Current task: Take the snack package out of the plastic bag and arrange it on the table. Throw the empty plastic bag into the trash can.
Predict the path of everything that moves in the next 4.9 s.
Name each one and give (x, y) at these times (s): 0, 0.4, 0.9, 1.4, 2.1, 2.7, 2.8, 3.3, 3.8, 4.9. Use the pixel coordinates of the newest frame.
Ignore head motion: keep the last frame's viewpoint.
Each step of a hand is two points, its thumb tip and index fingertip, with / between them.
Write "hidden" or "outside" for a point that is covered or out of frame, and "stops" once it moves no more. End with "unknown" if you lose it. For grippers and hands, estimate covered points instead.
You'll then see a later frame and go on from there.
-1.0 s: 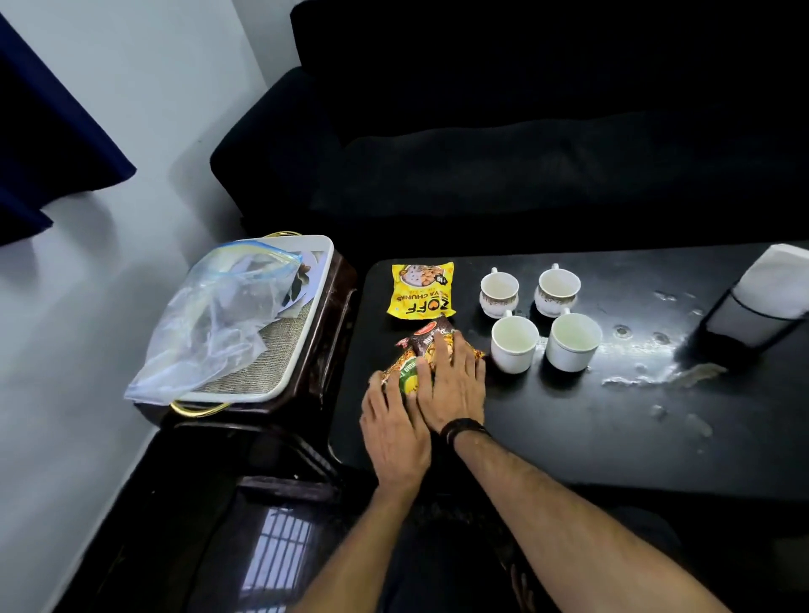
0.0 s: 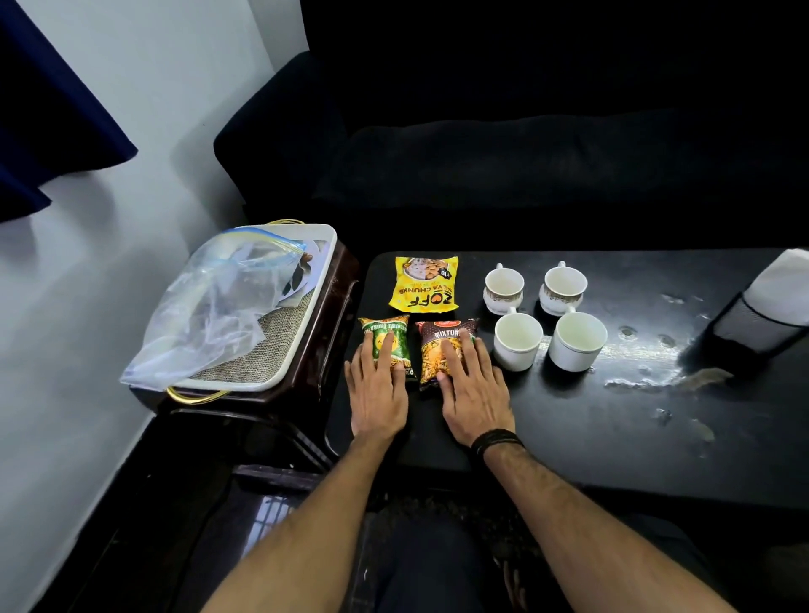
clear plastic zip bag: (217, 303) (217, 303) (217, 303) (209, 292) (263, 286) (214, 244) (231, 236) (478, 250) outside outside
left hand: (396, 365)/(387, 333) (392, 367)/(389, 336) (395, 378)/(386, 341) (265, 350)/(200, 289) (220, 339)/(232, 317) (227, 259)/(237, 249) (244, 263)/(255, 242) (477, 263)/(412, 203) outside/(769, 316) outside
right hand: (443, 376)/(448, 342) (443, 374)/(453, 338) (437, 382)/(440, 342) (328, 327)/(343, 292) (284, 296)/(340, 255) (263, 245)/(268, 237) (256, 284)/(301, 186) (468, 268)/(472, 245) outside outside

